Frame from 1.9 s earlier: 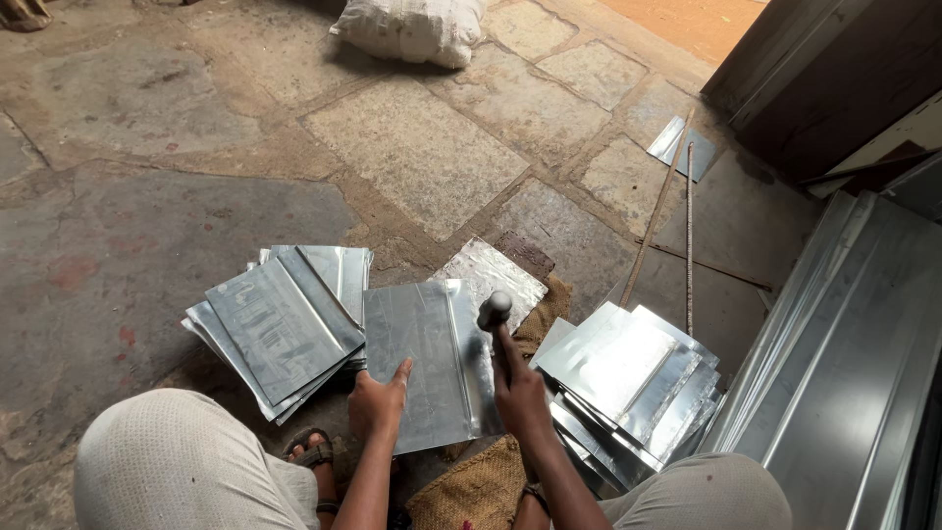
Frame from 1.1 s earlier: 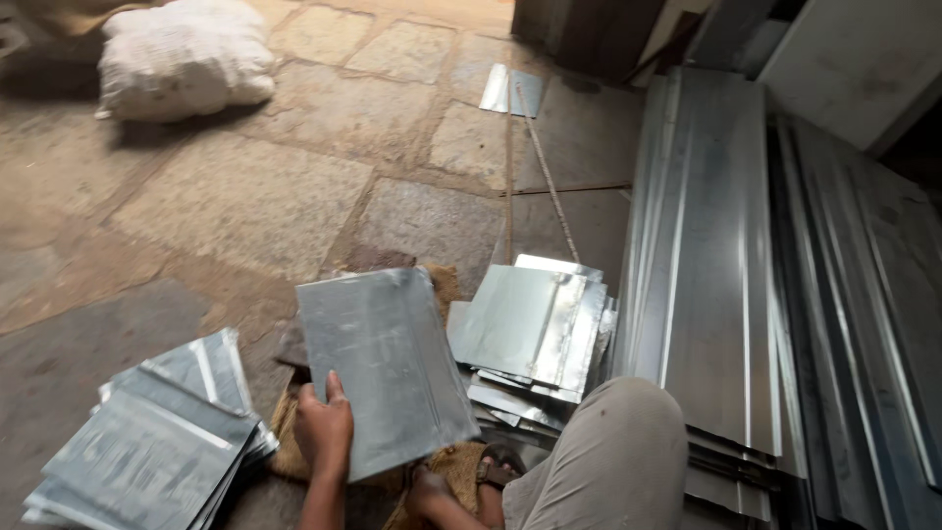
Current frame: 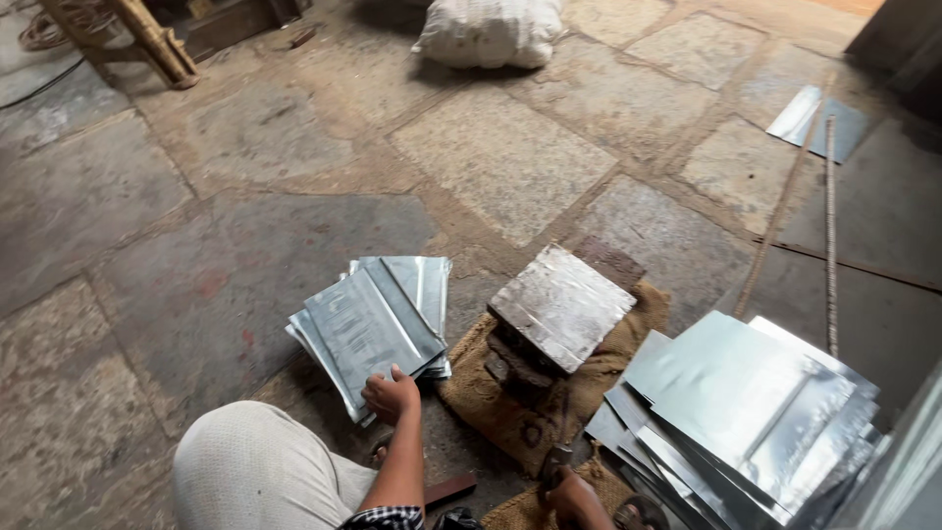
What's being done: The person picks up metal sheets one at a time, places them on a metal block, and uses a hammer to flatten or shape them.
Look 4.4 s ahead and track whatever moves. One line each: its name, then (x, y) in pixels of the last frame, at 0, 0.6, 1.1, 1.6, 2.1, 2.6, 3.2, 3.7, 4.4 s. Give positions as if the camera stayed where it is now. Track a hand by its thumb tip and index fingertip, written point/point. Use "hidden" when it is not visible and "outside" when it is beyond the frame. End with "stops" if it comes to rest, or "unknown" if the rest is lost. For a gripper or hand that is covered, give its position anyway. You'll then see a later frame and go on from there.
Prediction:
ridged metal sheet marked 2: (372, 324) (388, 326) (387, 331) (397, 325) (395, 324) (399, 323) (400, 323) (389, 321) (383, 334)
left hand: (394, 364)/(380, 375) (447, 360)/(401, 349) (404, 365)/(358, 383) (391, 356)/(372, 389) (403, 366)/(411, 387) (408, 359)/(415, 383) (423, 370)/(418, 388) (393, 364)/(401, 385) (392, 399)/(388, 424)
right hand: (542, 494)/(556, 463) (552, 492)/(561, 470) (547, 493)/(557, 469) (547, 492)/(557, 469) (546, 493)/(556, 473) (546, 494)/(554, 473) (550, 495)/(560, 470) (546, 495)/(558, 474) (547, 503)/(563, 483)

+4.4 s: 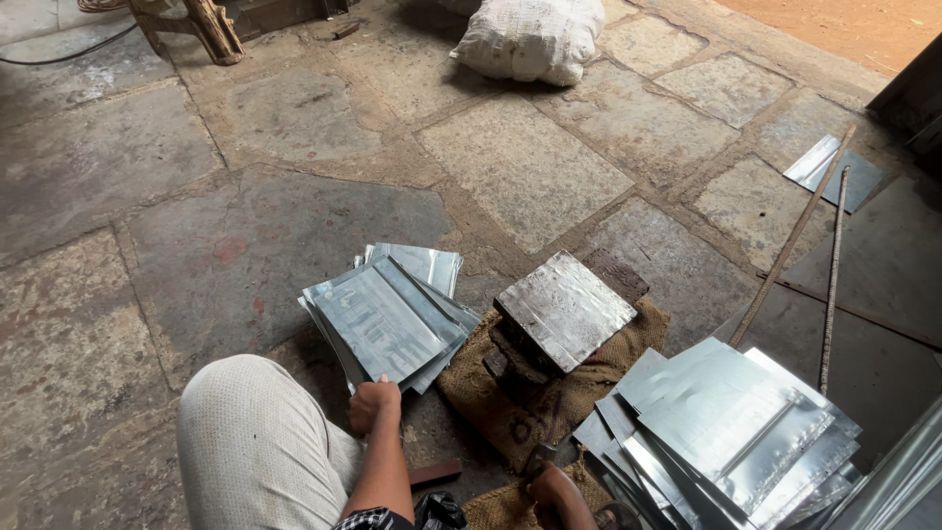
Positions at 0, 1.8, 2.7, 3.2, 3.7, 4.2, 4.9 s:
wooden-handled hammer: (537, 471) hidden (596, 368) (841, 177) (683, 230) (638, 294) (805, 250)
ridged metal sheet marked 2: (378, 319) (530, 318) (500, 326) (502, 328) (507, 323) (500, 317) (501, 309)
left hand: (384, 376)/(378, 400) (510, 330)/(474, 305) (480, 326)/(454, 304) (479, 323)/(452, 311) (483, 318)/(456, 307) (478, 314)/(450, 306) (480, 307)/(453, 303)

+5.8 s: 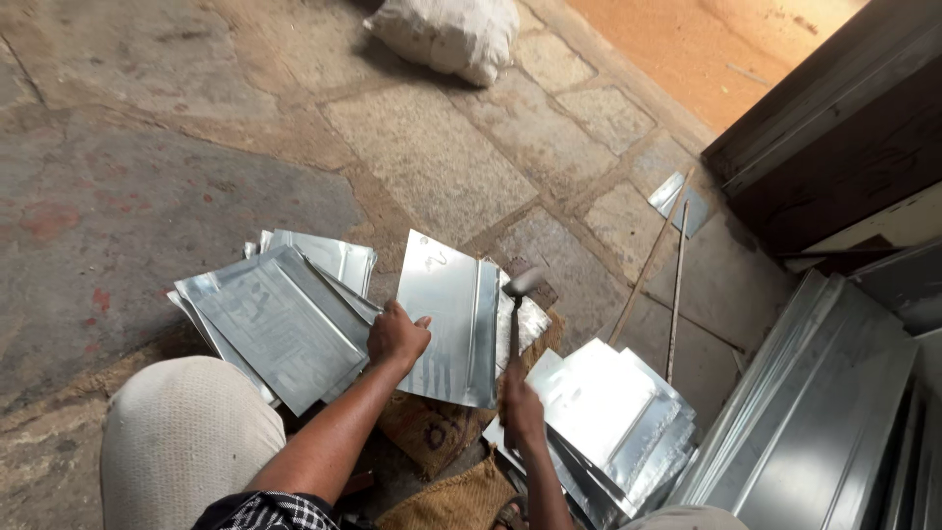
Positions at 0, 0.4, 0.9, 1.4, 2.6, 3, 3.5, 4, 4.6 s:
wooden-handled hammer: (515, 336) (822, 332) (535, 322) (541, 343) (786, 389) (511, 368) (604, 381) (779, 397) (588, 326)
ridged metal sheet marked 2: (447, 319) (439, 312) (432, 303) (426, 300) (423, 289) (418, 288) (414, 284) stops
left hand: (428, 319)/(396, 317) (420, 313)/(389, 312) (414, 304)/(383, 304) (407, 302)/(376, 303) (403, 289)/(372, 291) (399, 290)/(365, 291) (393, 287)/(363, 293) stops
right hand: (530, 364)/(510, 378) (778, 374)/(703, 323) (540, 371)/(519, 389) (521, 369)/(511, 393) (664, 403)/(623, 387) (513, 411)/(498, 432) (528, 408)/(521, 409) (695, 427)/(641, 398) (571, 388)/(546, 405)

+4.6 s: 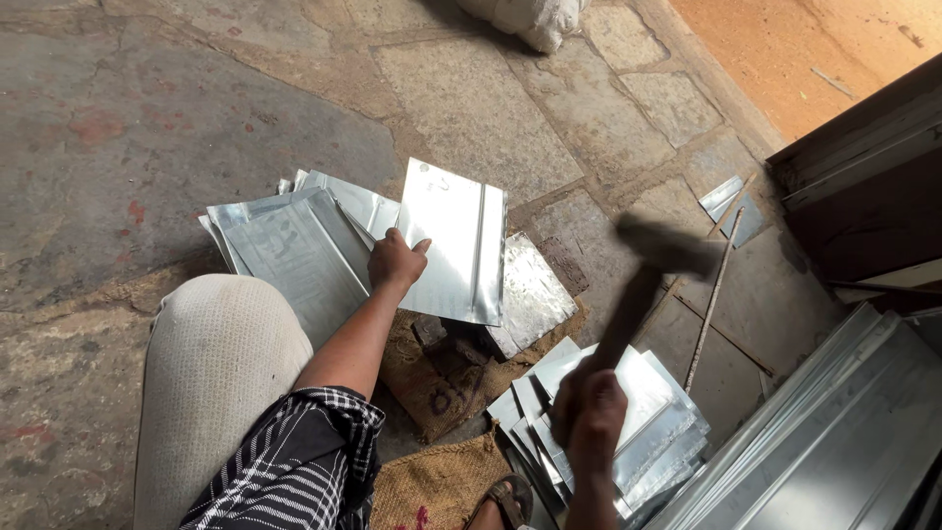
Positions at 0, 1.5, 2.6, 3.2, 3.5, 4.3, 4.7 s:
wooden-handled hammer: (630, 312) (513, 350) (656, 328) (792, 343) (544, 340) (642, 326) (532, 334)
ridged metal sheet marked 2: (450, 243) (451, 242) (461, 258) stops
right hand: (602, 371)/(573, 384) (526, 386)/(500, 398) (571, 322)/(618, 300) (694, 355)/(669, 327) (549, 348)/(532, 359) (632, 359)/(593, 354) (533, 343)/(519, 359)

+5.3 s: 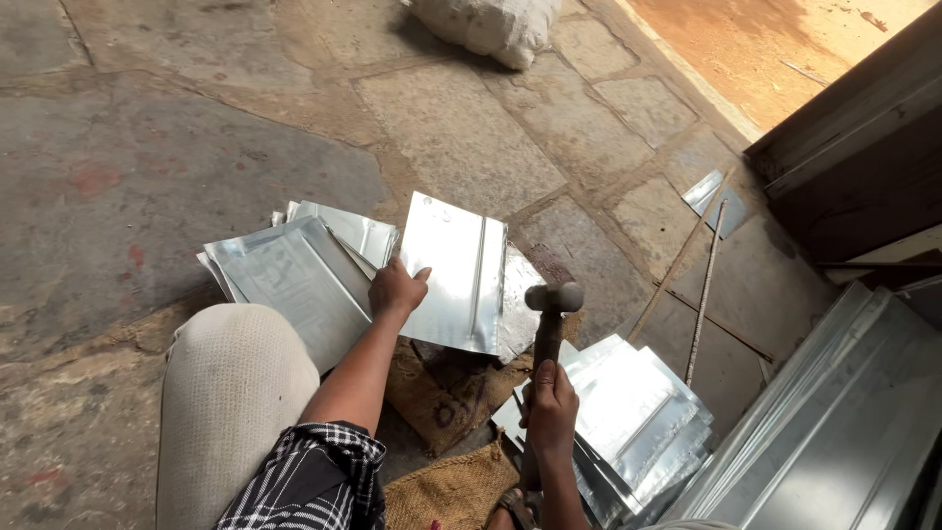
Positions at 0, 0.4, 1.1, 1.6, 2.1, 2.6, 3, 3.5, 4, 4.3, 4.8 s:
wooden-handled hammer: (546, 353) (531, 354) (524, 336) (615, 305) (675, 295) (589, 317) (537, 343) (539, 354) (535, 353) (517, 351) (525, 355)
right hand: (549, 366)/(530, 373) (544, 368)/(518, 383) (517, 345)/(515, 359) (581, 324)/(569, 319) (634, 336)/(611, 324) (582, 349)/(560, 343) (538, 354)/(523, 364) (539, 364)/(525, 371) (533, 361)/(520, 377) (524, 359)/(513, 372) (527, 369)/(516, 385)

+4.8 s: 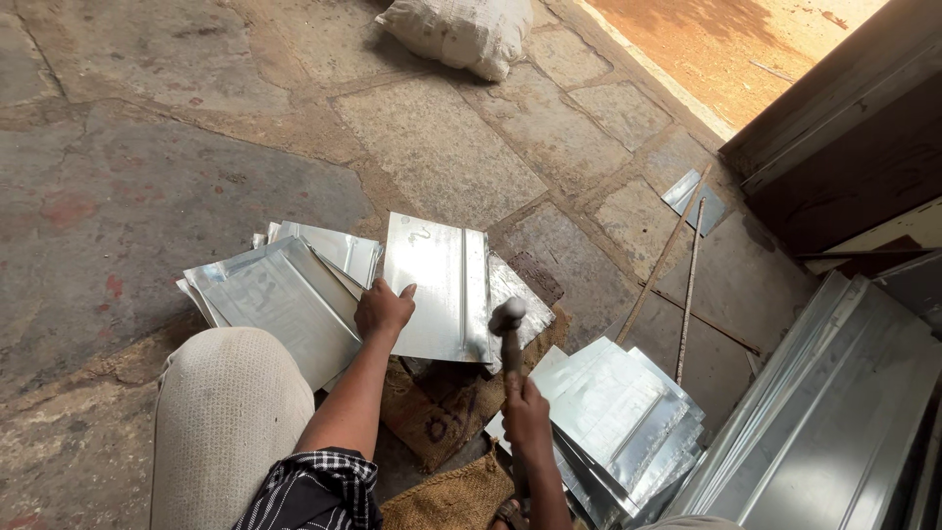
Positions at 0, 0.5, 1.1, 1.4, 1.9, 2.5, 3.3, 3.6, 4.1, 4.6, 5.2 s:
wooden-handled hammer: (511, 361) (537, 363) (515, 329) (573, 300) (516, 346) (511, 345) (590, 326) (502, 352) (517, 349) (532, 340) (508, 362)
ridged metal sheet marked 2: (437, 287) (437, 296) (438, 316) (441, 318) (434, 318) (434, 314) stops
left hand: (414, 289)/(384, 293) (412, 296)/(382, 296) (411, 314)/(381, 312) (414, 314)/(382, 313) (414, 311)/(380, 313) (415, 311)/(380, 310) (410, 312)/(375, 313) (412, 310)/(376, 312) (414, 306)/(379, 311) (416, 304)/(381, 310) (417, 303)/(380, 303)
right hand: (513, 374)/(504, 391) (541, 383)/(521, 393) (521, 336)/(511, 343) (579, 324)/(556, 338) (522, 352)/(506, 365) (524, 354)/(507, 370) (579, 359)/(549, 357) (515, 364)/(495, 384) (517, 365)/(502, 386) (534, 357)/(515, 372) (517, 378)/(498, 396)

